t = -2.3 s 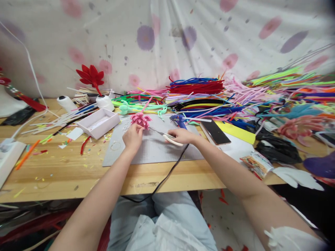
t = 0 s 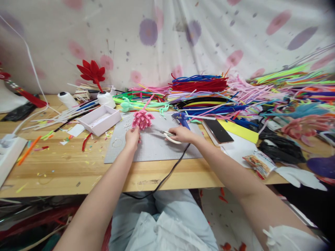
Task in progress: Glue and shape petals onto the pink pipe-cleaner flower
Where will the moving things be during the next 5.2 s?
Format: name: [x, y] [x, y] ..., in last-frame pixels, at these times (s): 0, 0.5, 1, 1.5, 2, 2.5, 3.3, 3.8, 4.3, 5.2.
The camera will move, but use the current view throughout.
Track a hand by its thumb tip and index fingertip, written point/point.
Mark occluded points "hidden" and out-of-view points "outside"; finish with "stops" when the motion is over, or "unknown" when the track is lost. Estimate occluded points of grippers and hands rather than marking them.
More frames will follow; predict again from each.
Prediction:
white-handled scissors: [167, 135] [167, 136] [169, 136] [170, 136] [165, 134] [171, 141] [170, 136] [169, 138] [162, 137] [163, 138]
left hand: [139, 126]/[139, 130] [136, 129]/[139, 132] [143, 126]/[143, 127] [117, 122]/[119, 125] [136, 131]/[134, 138] [146, 137]/[146, 134] [146, 132]/[145, 131] [138, 130]/[138, 131] [93, 119]/[92, 121] [140, 131]/[140, 132]
right hand: [165, 140]/[170, 138] [165, 140]/[170, 138] [167, 140]/[173, 138] [168, 142]/[173, 139] [168, 137]/[171, 133] [176, 144]/[178, 140] [171, 139]/[176, 137] [170, 142]/[174, 138] [164, 141]/[167, 136] [163, 142]/[168, 138]

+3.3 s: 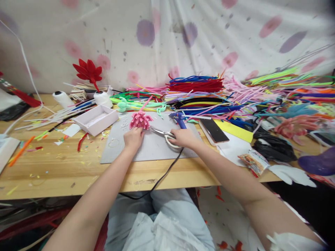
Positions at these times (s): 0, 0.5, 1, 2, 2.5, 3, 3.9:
white-handled scissors: [167, 135] [166, 137] [159, 137] [160, 138] [152, 137] [158, 140] [158, 140]
left hand: [144, 132]/[142, 130] [135, 129]/[135, 130] [89, 118]/[88, 120] [137, 130]/[137, 132] [94, 117]/[101, 125] [109, 122]/[105, 122] unknown
right hand: [168, 139]/[173, 136] [167, 141]/[171, 138] [161, 141]/[164, 136] [160, 142]/[165, 137] [155, 142]/[159, 137] [160, 133]/[161, 130] [151, 117]/[150, 119]

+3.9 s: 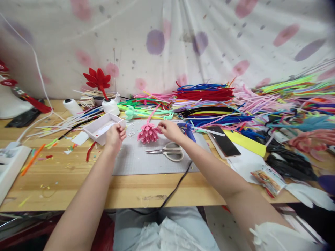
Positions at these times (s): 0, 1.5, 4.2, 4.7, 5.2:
pink pipe-cleaner flower: [149, 133] [149, 133] hidden [146, 131] [153, 141]
right hand: [160, 127]/[158, 129] [157, 135]/[165, 139] [160, 117]/[150, 116] [160, 114]/[157, 112] [146, 121]/[146, 122]

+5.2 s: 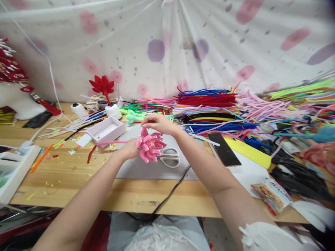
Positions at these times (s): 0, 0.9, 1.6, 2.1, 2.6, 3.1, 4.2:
pink pipe-cleaner flower: [150, 146] [145, 146] [134, 137] [125, 130] [128, 129] [132, 133] [139, 121]
white-handled scissors: [165, 158] [165, 158] [164, 157] [163, 146] [160, 140] [160, 142] [165, 142]
left hand: [150, 149]/[151, 149] [143, 151]/[141, 153] unknown
right hand: [142, 127]/[142, 128] [152, 132]/[150, 133] [168, 159]/[168, 152] [169, 151]/[168, 145] [159, 146]/[164, 144] [159, 149]/[165, 146] [162, 148]/[168, 147]

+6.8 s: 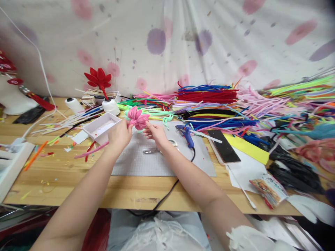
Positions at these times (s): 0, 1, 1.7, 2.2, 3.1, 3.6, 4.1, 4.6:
left hand: [132, 125]/[129, 126] [133, 125]/[129, 125] [133, 127]/[130, 127] [129, 126]/[126, 127] [131, 125]/[127, 126] [129, 127]/[126, 126] [126, 125]/[123, 124] [125, 123]/[123, 122]

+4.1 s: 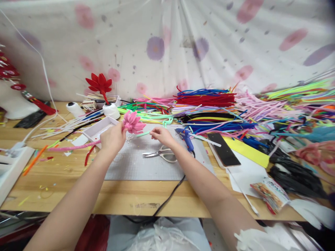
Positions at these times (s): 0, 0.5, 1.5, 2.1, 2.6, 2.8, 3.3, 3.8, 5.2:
pink pipe-cleaner flower: [132, 123] [133, 119] [137, 126] [127, 139] [115, 136] [118, 136] [135, 130] [134, 130] [131, 129]
left hand: [126, 129]/[124, 128] [125, 127]/[123, 126] [129, 133]/[127, 132] [124, 138]/[120, 130] [113, 134]/[107, 129] [117, 134]/[109, 130] [128, 124]/[128, 125] [126, 127]/[127, 126] [129, 130]/[123, 128]
right hand: [150, 133]/[150, 136] [154, 137]/[152, 136] [156, 133]/[153, 134] [155, 138]/[157, 142] [153, 139]/[152, 136] [144, 136]/[143, 132] [145, 134]/[142, 129] [138, 130]/[138, 132] [138, 129]/[135, 128]

